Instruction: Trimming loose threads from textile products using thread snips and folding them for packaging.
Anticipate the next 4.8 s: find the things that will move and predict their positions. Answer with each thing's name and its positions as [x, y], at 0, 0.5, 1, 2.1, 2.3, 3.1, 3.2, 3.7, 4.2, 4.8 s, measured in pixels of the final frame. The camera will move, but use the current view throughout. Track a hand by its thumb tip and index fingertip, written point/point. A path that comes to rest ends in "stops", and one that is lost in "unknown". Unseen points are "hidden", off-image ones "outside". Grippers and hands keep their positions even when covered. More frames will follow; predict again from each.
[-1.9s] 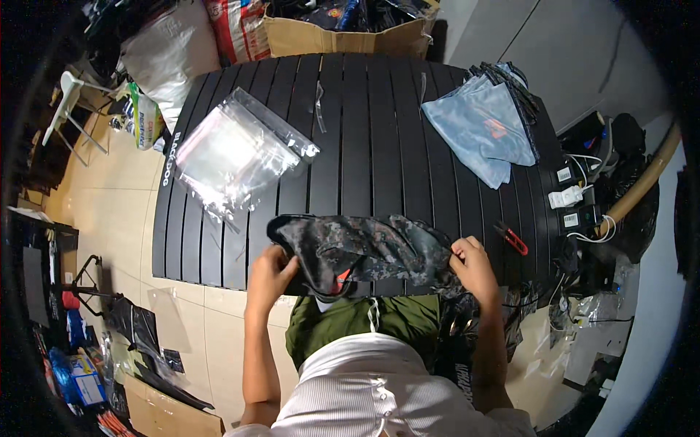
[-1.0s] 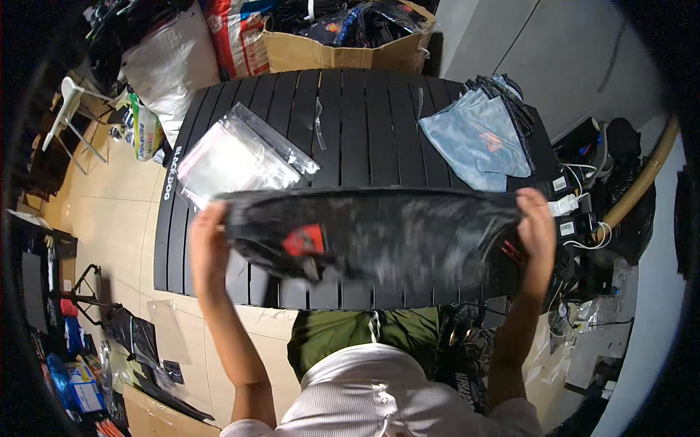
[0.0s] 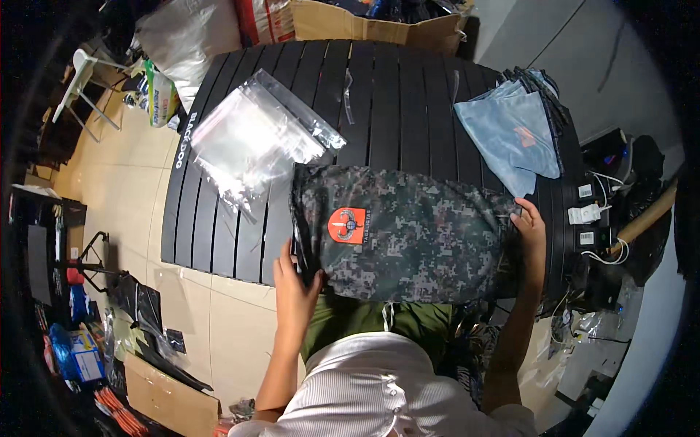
camouflage neck gaiter with orange emblem: [405, 235] [396, 240] [397, 250] [409, 250] [408, 248] [414, 229] [413, 221] [432, 215] [442, 136] [399, 239]
left hand: [316, 273]/[289, 242] [264, 276]/[265, 272] [269, 256]/[266, 259] [258, 198]/[260, 191] [269, 205]/[267, 191] [195, 178]/[197, 169] [195, 172]/[197, 159] [183, 169]/[188, 159] [204, 101]/[201, 83] [281, 249]/[279, 244]
right hand: [514, 215]/[515, 201] [514, 212]/[511, 207] [514, 210]/[512, 203] [524, 216]/[520, 206] [523, 216]/[520, 206] [561, 230]/[562, 217] [559, 232]/[557, 217] [597, 231]/[600, 220] [611, 201]/[613, 199] [526, 275]/[525, 278]

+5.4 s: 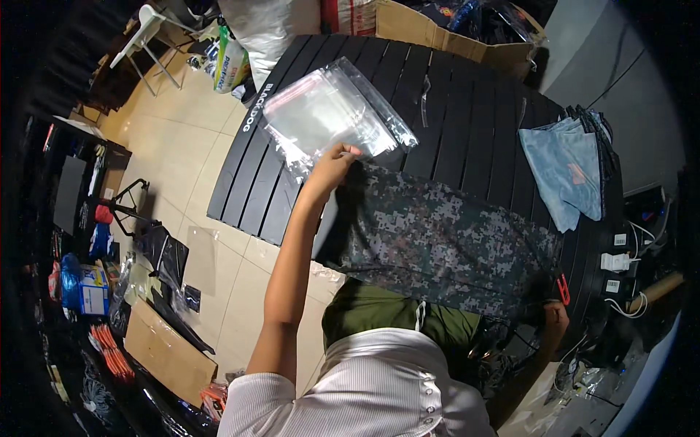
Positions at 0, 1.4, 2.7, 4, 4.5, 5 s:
camouflage neck gaiter with orange emblem: [443, 240] [443, 244] [533, 233] [464, 239] [465, 237] [458, 238]
left hand: [358, 155]/[358, 155] [342, 156]/[341, 151] [257, 115]/[267, 106] [352, 168]/[345, 168] [353, 170]/[343, 171] [351, 178]/[342, 168]
right hand: [551, 308]/[546, 306] [549, 307]/[546, 312] [631, 276]/[644, 260] [561, 244]/[567, 235] [561, 247]/[565, 242] [571, 272]/[573, 274]

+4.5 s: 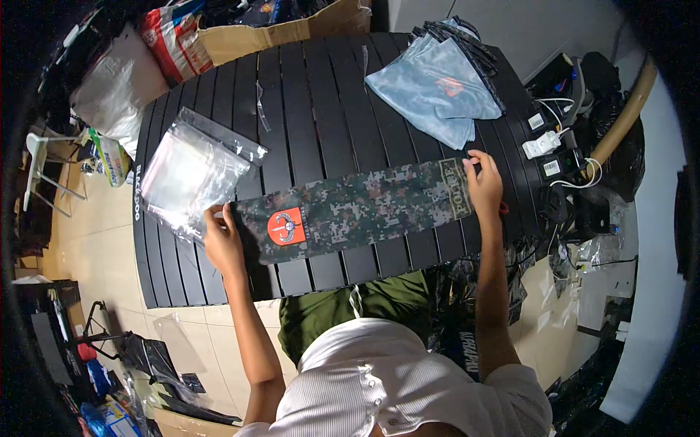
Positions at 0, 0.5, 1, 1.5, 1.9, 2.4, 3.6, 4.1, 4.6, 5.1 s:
camouflage neck gaiter with orange emblem: [357, 210] [357, 211] [351, 212] [352, 212] [357, 213] [330, 217] [352, 216] [346, 220] [342, 223] [340, 224]
left hand: [226, 208]/[221, 212] [228, 215]/[218, 211] [265, 229]/[249, 206] [231, 232]/[220, 216] [281, 220]/[276, 203] [376, 198]/[383, 189] [229, 236]/[242, 233] [244, 233]/[233, 227] [239, 234]/[231, 228] [239, 239]/[231, 232]
right hand: [469, 163]/[472, 156] [496, 179]/[500, 180] [432, 191]/[436, 160] [470, 190]/[481, 192] [461, 193]/[479, 193] [426, 200]/[439, 196] [477, 191]/[457, 177] [478, 189]/[461, 175] stops

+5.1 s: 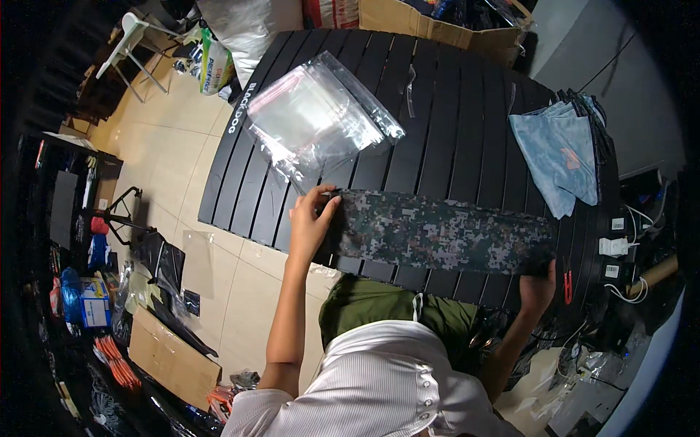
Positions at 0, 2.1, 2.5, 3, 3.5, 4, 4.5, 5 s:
camouflage neck gaiter with orange emblem: [440, 233] [398, 228] [394, 226] [396, 226] [412, 216] [412, 227] [409, 203] [409, 196]
left hand: [336, 200]/[330, 190] [354, 217]/[352, 209] [349, 234]/[337, 206] [384, 221]/[378, 189] [411, 211]/[434, 182] [388, 296]/[404, 282] [387, 212]/[385, 210] [384, 163]/[379, 157]
right hand: [554, 260]/[544, 244] [463, 241]/[465, 216] [436, 234]/[441, 206] [431, 262]/[462, 213] [436, 306]/[445, 262] [438, 302]/[439, 285] [430, 253]/[433, 220] [438, 167]/[435, 168]

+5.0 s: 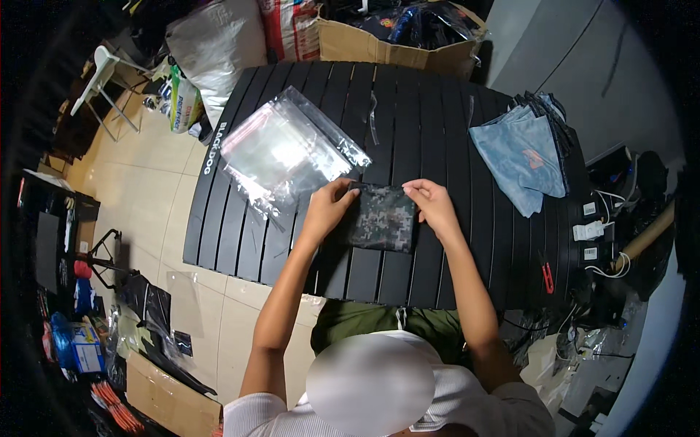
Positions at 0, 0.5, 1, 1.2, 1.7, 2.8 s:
camouflage neck gaiter with orange emblem: [383, 217] [379, 216] [397, 201] [404, 224] stops
left hand: [356, 190]/[350, 184] [358, 187]/[355, 175] [368, 204]/[363, 193] [372, 250]/[378, 237] [367, 259]/[371, 252] [303, 221]/[287, 202]
right hand: [407, 187]/[405, 188] [396, 198]/[404, 181] [423, 218]/[430, 205] [422, 262]/[426, 245] [421, 266]/[422, 259] [420, 276]/[421, 267]

